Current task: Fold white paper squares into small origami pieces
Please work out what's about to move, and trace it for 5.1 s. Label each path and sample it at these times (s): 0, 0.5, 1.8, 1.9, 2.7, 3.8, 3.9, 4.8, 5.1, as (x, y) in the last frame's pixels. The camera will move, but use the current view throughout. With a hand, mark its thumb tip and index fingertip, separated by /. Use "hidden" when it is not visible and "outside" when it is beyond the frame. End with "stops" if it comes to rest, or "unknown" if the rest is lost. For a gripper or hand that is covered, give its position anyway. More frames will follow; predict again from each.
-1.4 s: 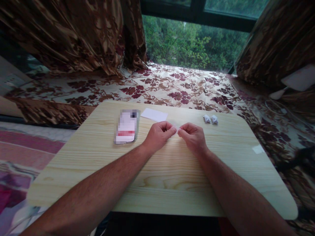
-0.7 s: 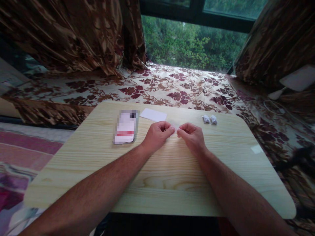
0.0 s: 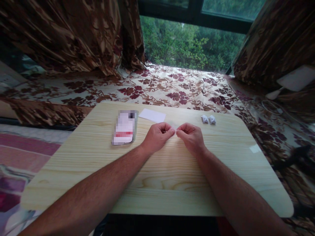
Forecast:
small folded white origami piece: (176, 130) (175, 131) (174, 132) (174, 132) (174, 132) (171, 126) (171, 127) (193, 117) (196, 118)
left hand: (176, 131)/(171, 134) (177, 131)/(172, 135) (174, 131)/(171, 133) (174, 131)/(171, 134) (174, 131)/(171, 134) (170, 126)/(170, 121) stops
right hand: (177, 132)/(178, 134) (177, 132)/(178, 134) (175, 133)/(176, 136) (175, 134)/(176, 135) (175, 133)/(176, 136) (176, 133)/(175, 128) (177, 132)/(175, 128) (195, 120)/(197, 120) (197, 120)/(199, 121)

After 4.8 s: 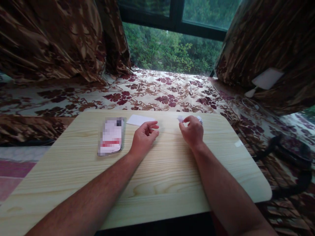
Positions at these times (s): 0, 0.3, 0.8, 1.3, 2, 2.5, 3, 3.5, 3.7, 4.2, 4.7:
left hand: (160, 131)/(157, 123) (160, 131)/(158, 124) (161, 132)/(159, 125) (161, 132)/(159, 126) (160, 133)/(159, 126) (160, 133)/(159, 127) (167, 144)/(173, 139) stops
right hand: (183, 123)/(184, 122) (185, 122)/(187, 123) (175, 129)/(181, 121) (173, 128)/(184, 121) (187, 126)/(191, 123) (194, 123)/(194, 120) (198, 124)/(198, 120) (198, 122)/(198, 116) (194, 123)/(191, 116) (194, 124)/(191, 117) (180, 127)/(178, 124)

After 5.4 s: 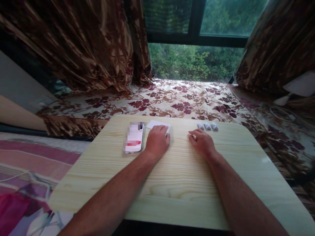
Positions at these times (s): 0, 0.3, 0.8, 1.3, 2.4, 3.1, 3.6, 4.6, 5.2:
single white paper sheet: (159, 124) (159, 125) (164, 129) (163, 129) (163, 130) (168, 132) (166, 128) (178, 142) (181, 144)
stack of white paper sheets: (159, 125) (160, 125) (164, 130) (162, 129) (161, 130) (155, 131) stops
left hand: (168, 134)/(169, 128) (164, 133)/(164, 128) (164, 133)/(163, 131) (165, 133)/(159, 127) (157, 128)/(158, 129) (164, 132)/(163, 135) (161, 129)/(162, 132) (172, 132)/(172, 132) (175, 136)/(174, 132)
right hand: (191, 136)/(188, 133) (191, 136)/(188, 133) (191, 137)/(188, 134) (191, 136)/(188, 134) (191, 137)/(188, 134) (191, 137)/(188, 134) (191, 137)/(188, 134) (181, 138)/(184, 142) (182, 137)/(182, 136)

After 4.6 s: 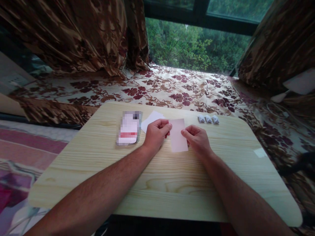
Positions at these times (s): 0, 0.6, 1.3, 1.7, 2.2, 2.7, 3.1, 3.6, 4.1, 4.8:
single white paper sheet: (178, 135) (182, 137) (180, 141) (177, 139) (178, 141) (179, 138) (180, 139) stops
left hand: (172, 124)/(171, 124) (176, 128)/(174, 124) (174, 127)/(175, 125) (175, 124)/(173, 125) (180, 132)/(177, 128) (182, 134)/(178, 136) stops
right hand: (181, 130)/(184, 135) (182, 130)/(183, 128) (179, 135)/(179, 131) (180, 132)/(181, 126) (181, 131)/(180, 130) (184, 130)/(183, 130) (183, 131)/(185, 133) stops

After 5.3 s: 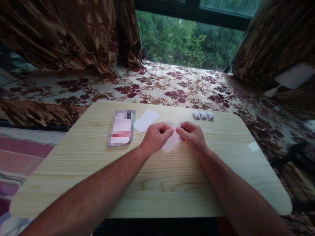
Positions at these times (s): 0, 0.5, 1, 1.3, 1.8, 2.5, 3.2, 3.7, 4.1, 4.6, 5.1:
right hand: (175, 130)/(178, 132) (175, 130)/(178, 131) (177, 126)/(180, 132) (179, 125)/(181, 132) (179, 125)/(180, 132) (180, 125)/(180, 130) (181, 125)/(181, 129) (178, 126)/(180, 131) (178, 126)/(181, 133) (176, 128)/(177, 134) (175, 129)/(178, 137)

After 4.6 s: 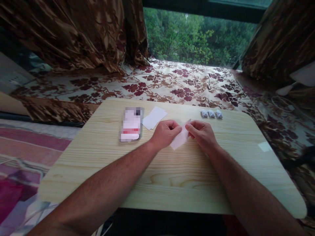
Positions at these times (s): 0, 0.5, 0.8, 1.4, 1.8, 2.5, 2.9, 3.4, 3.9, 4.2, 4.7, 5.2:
left hand: (182, 128)/(178, 132) (182, 128)/(177, 132) (182, 127)/(177, 131) (180, 125)/(177, 130) (180, 125)/(176, 129) (178, 122)/(175, 128) (181, 124)/(177, 129) (183, 128)/(178, 133) (185, 130)/(180, 133) (184, 130)/(180, 135) (185, 133)/(180, 137) (184, 133)/(180, 137)
right hand: (185, 125)/(186, 131) (185, 126)/(187, 134) (184, 128)/(187, 137) (182, 129)/(186, 138) (182, 130)/(185, 138) (182, 132)/(185, 139) (183, 128)/(186, 139) (186, 125)/(188, 138) (188, 122)/(189, 136) (188, 124)/(189, 138) (188, 122)/(190, 137) (191, 121)/(193, 136)

